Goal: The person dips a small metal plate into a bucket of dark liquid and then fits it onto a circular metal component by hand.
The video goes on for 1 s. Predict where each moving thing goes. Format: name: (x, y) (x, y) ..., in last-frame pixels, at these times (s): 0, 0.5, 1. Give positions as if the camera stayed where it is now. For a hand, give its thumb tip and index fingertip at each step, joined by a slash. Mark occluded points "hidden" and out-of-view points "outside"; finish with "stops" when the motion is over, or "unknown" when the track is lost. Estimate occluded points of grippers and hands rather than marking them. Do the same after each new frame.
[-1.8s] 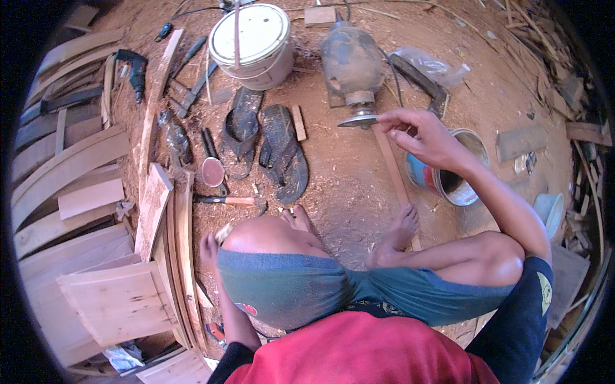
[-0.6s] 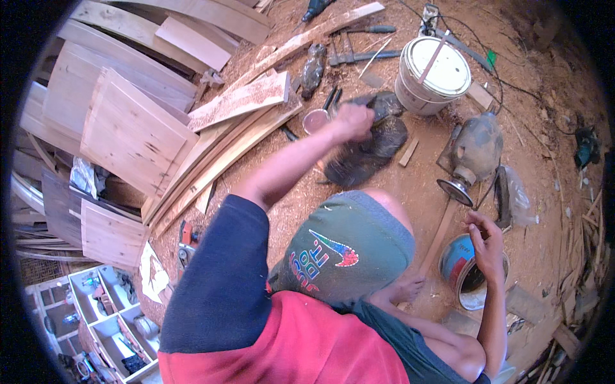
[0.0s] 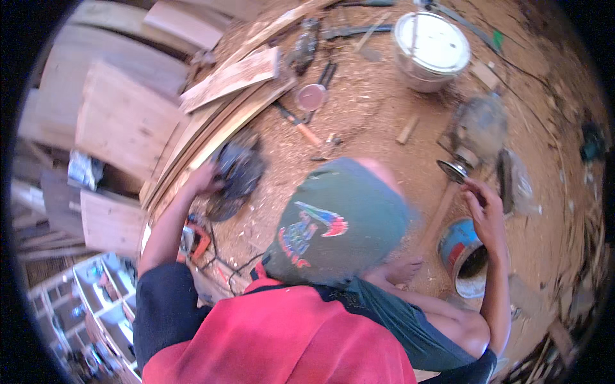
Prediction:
slotted metal planer blade: (464, 182) (463, 173) (506, 206)
left hand: (220, 190)/(218, 178) (393, 78)/(389, 79) (534, 183)/(526, 193)
right hand: (469, 194)/(466, 182) (471, 185)/(467, 171) (500, 221)/(504, 201)

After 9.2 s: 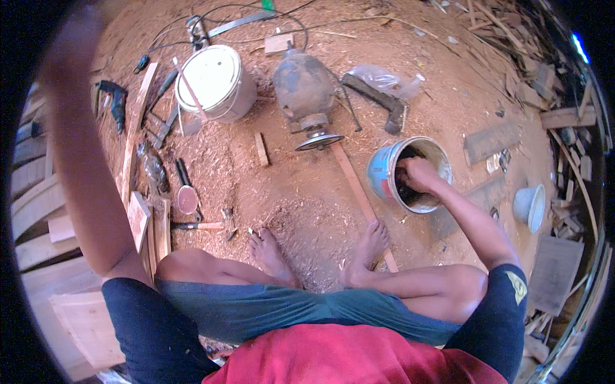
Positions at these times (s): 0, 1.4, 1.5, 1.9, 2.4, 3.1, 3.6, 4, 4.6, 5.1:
slotted metal planer blade: (402, 174) (288, 204) (288, 211) (310, 197) (379, 156) (404, 179) (366, 135) (343, 131) (363, 152) (341, 157)
dark metal planer blade: hidden (280, 213) (282, 221) (253, 197) (250, 196) (258, 192) stops
right hand: (409, 181)/(405, 177) (286, 207)/(284, 201) (288, 213)/(286, 207) (311, 194)/(309, 187) (384, 155)/(380, 137) (411, 182)/(407, 175) (374, 142)/(372, 129) (351, 135)/(352, 121) (373, 151)/(376, 124) (446, 167)/(454, 158)

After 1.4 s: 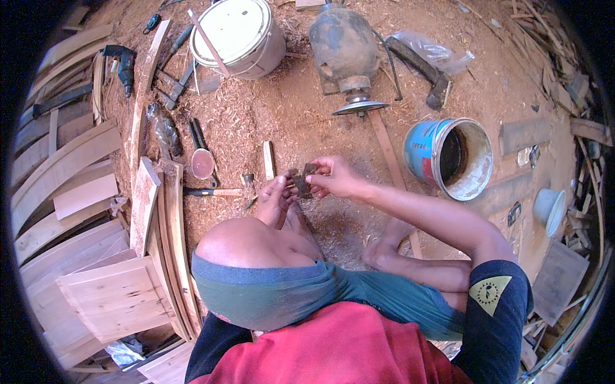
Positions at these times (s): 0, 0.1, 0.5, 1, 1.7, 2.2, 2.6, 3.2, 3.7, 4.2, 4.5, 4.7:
slotted metal planer blade: (308, 176) (308, 183) (335, 170) (422, 133) (432, 155) (413, 109) (384, 100) (408, 128) (381, 130) (379, 134) (369, 158) (364, 139)
dark metal planer blade: (299, 185) (300, 193) (268, 165) (265, 164) (274, 160) stops
blue bucket of dark liquid: (449, 158) (449, 158) (449, 158) (449, 158) (449, 158) (449, 158) (449, 158) (449, 158) (451, 157) (453, 156) (462, 155) (462, 158)
left hand: (280, 178)/(292, 174) (286, 183)/(292, 178) (261, 160)/(259, 153) (257, 157)/(251, 149) (274, 125)/(276, 110) (319, 155)/(320, 148) (317, 154)/(318, 147) (383, 141)/(390, 129) (354, 136)/(361, 130) (357, 142)/(360, 135) (358, 166)/(352, 162) (353, 151)/(343, 147)
right hand: (307, 180)/(304, 171) (308, 185)/(305, 178) (337, 166)/(334, 158) (430, 133)/(423, 111) (440, 159)/(435, 150) (421, 117)/(419, 102) (394, 106)/(395, 89) (421, 128)/(424, 96) (481, 151)/(489, 143) (493, 150)/(496, 145) (502, 150)/(507, 145) (497, 134)/(505, 130)

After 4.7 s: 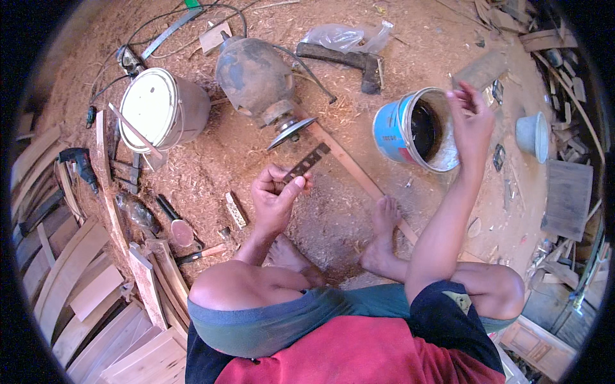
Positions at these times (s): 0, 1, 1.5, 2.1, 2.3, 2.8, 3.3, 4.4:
slotted metal planer blade: (306, 163) (287, 145) (306, 164) (289, 145) (290, 142) stops
left hand: (300, 179)/(289, 179) (281, 164)/(278, 164) (296, 176)/(294, 176) (277, 158)/(275, 155) (276, 157)/(275, 154) stops
right hand: (446, 96)/(454, 88) (288, 143)/(286, 141) (317, 159)/(318, 152) (307, 143)/(305, 136) (307, 141)/(306, 135) (308, 139)/(306, 135) stops

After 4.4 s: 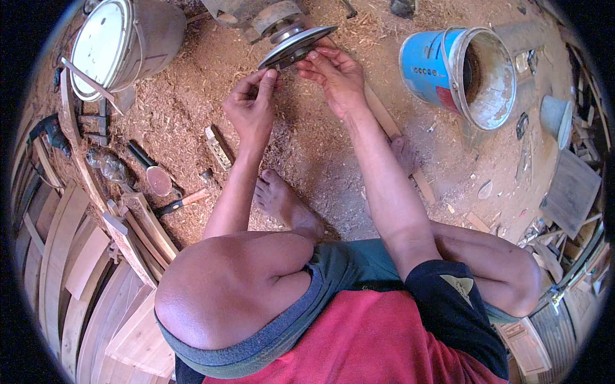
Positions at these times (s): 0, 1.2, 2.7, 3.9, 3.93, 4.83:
slotted metal planer blade: (290, 59) (285, 64) (268, 72) (258, 77) (257, 77) (252, 80)
left hand: (270, 74)/(269, 71) (263, 79)/(262, 75) (248, 86)/(248, 83) (239, 92)/(239, 88) (239, 92)/(239, 89) (233, 96)/(233, 92)

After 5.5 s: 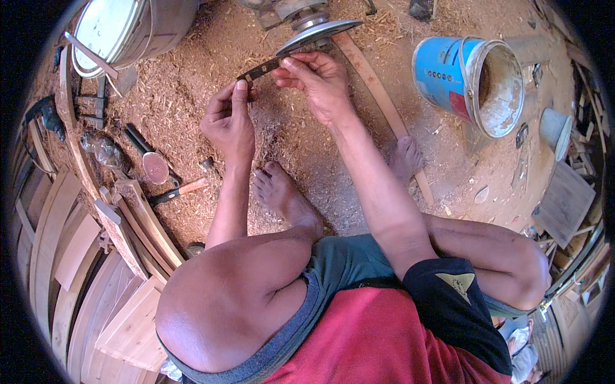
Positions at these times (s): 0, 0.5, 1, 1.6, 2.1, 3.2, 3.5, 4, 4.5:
slotted metal planer blade: (261, 69) (256, 72) (229, 98) (201, 134) (229, 120) (303, 52) stops
left hand: (240, 85)/(239, 82) (236, 88)/(236, 85) (218, 118)/(218, 111) (172, 153)/(165, 152) (213, 144)/(208, 138) (280, 67)/(279, 63) stops
right hand: (290, 61)/(288, 58) (286, 63)/(284, 59) (255, 86)/(255, 81) (236, 108)/(225, 94) (253, 111)/(249, 104) (329, 52)/(327, 46) stops

